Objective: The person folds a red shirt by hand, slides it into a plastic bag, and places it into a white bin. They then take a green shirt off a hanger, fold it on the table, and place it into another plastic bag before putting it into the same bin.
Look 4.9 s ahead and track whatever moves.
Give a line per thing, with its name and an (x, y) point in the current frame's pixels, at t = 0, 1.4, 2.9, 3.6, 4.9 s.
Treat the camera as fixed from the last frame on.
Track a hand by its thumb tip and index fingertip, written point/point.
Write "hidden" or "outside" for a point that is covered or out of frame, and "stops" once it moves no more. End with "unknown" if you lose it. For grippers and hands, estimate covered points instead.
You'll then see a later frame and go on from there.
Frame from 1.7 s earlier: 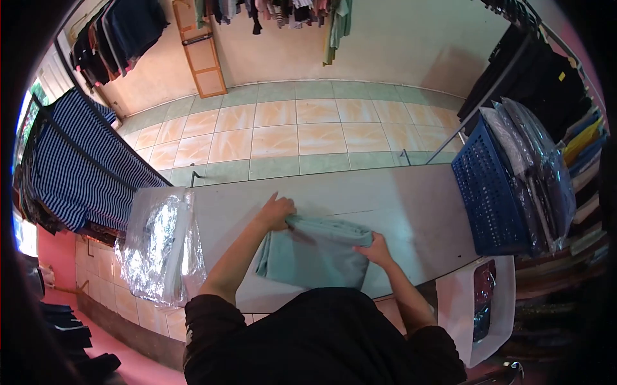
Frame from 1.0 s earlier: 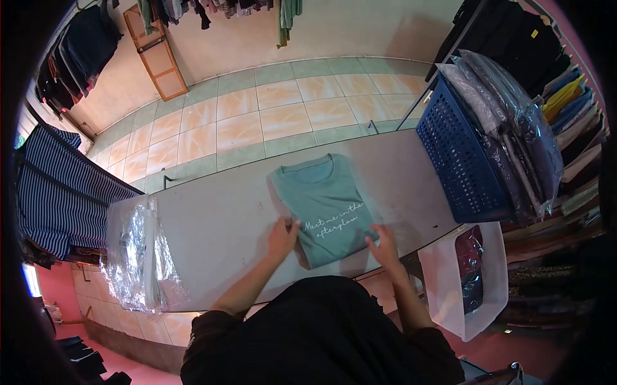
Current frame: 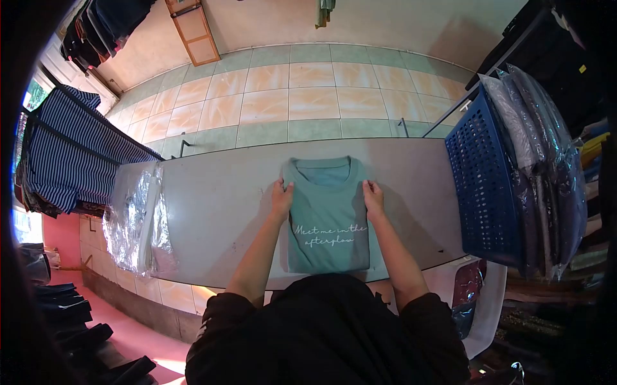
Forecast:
green T-shirt with white lettering: (327, 214) (328, 218) (421, 220) (410, 223) (410, 223)
left hand: (291, 180)/(287, 177) (294, 244)/(275, 226) (236, 266)/(219, 247) (218, 255)/(207, 231) (162, 237)/(161, 236)
right hand: (365, 180)/(363, 179) (366, 213)/(381, 199) (358, 235)/(372, 212) (279, 248)/(284, 224) (222, 242)/(219, 218)

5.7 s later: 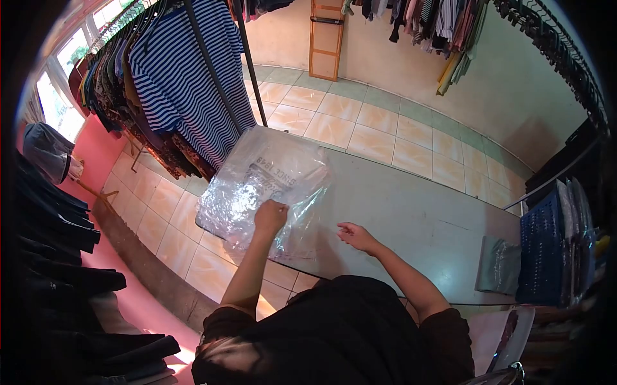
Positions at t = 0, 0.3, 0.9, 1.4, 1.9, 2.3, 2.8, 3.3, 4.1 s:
clear plastic bag: (281, 205) (314, 206) (369, 222) (409, 236) (412, 235) (416, 237) (420, 239) (451, 239) (455, 238)
left hand: (287, 207)/(283, 209) (336, 247)/(333, 237) (299, 222)/(287, 210) (323, 205)/(321, 204) (261, 197)/(251, 175) (271, 221)/(255, 200) (399, 254)/(400, 241) (456, 231)/(467, 216) (405, 228)/(410, 224)
right hand: (337, 236)/(340, 223) (330, 220)/(329, 225) (416, 228)/(414, 225) (442, 252)/(440, 251) (441, 249)/(457, 245) (417, 256)/(434, 244) (434, 246)/(451, 232) (466, 255)/(463, 247) (481, 272)/(482, 268)

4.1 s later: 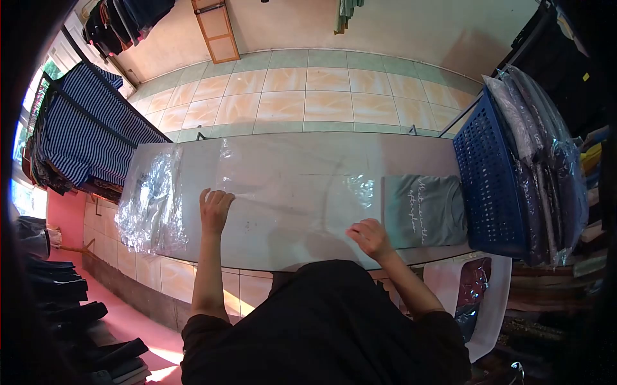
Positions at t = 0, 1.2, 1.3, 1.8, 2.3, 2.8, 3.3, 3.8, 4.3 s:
green T-shirt with white lettering: (424, 211) (424, 211) (424, 211) (416, 218) (373, 220) (367, 216) (348, 207) (335, 209) (318, 200)
clear plastic bag: (294, 197) (284, 199) (286, 198) (286, 198) (285, 196) (283, 193) (282, 191) (302, 169) (310, 172)
left hand: (230, 201)/(231, 196) (321, 230)/(309, 205) (316, 230)/(307, 205) (314, 225)/(315, 209) (323, 222)/(326, 204) (307, 248)/(308, 230) (313, 244)/(314, 227) (299, 215)/(307, 197) (272, 199)/(264, 191)
right hand: (357, 234)/(352, 229) (328, 225)/(320, 208) (333, 223)/(324, 210) (394, 203)/(397, 184) (346, 199)/(355, 185) (352, 254)/(340, 237) (320, 229)/(314, 215) (370, 198)/(381, 190) (360, 194)/(367, 192)

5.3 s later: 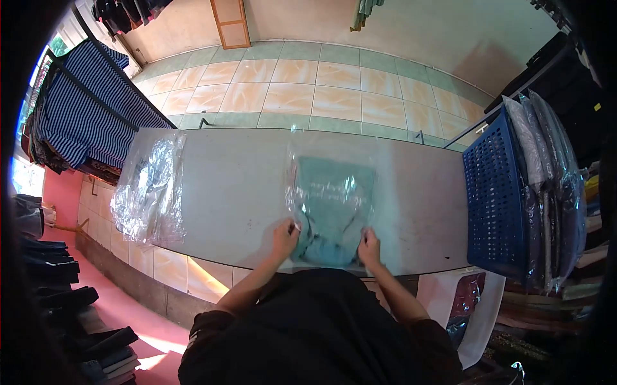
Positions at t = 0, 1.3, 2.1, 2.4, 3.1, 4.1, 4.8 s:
green T-shirt with white lettering: (333, 210) (333, 210) (351, 226) (345, 220) (352, 224) (518, 351) (483, 345)
clear plastic bag: (333, 194) (342, 208) (351, 216) (343, 212) (353, 217) (515, 350) (483, 342)
left hand: (298, 226)/(292, 229) (293, 250)/(305, 243) (313, 150)/(309, 144) (340, 215)/(333, 187) (330, 188)/(330, 188) (400, 256)/(401, 253) (401, 256)/(403, 253)
right hand: (362, 233)/(364, 233) (379, 259)/(373, 245) (410, 179)/(411, 180) (357, 214)/(377, 193) (382, 220)/(385, 212) (508, 367)/(512, 368) (476, 360)/(479, 358)

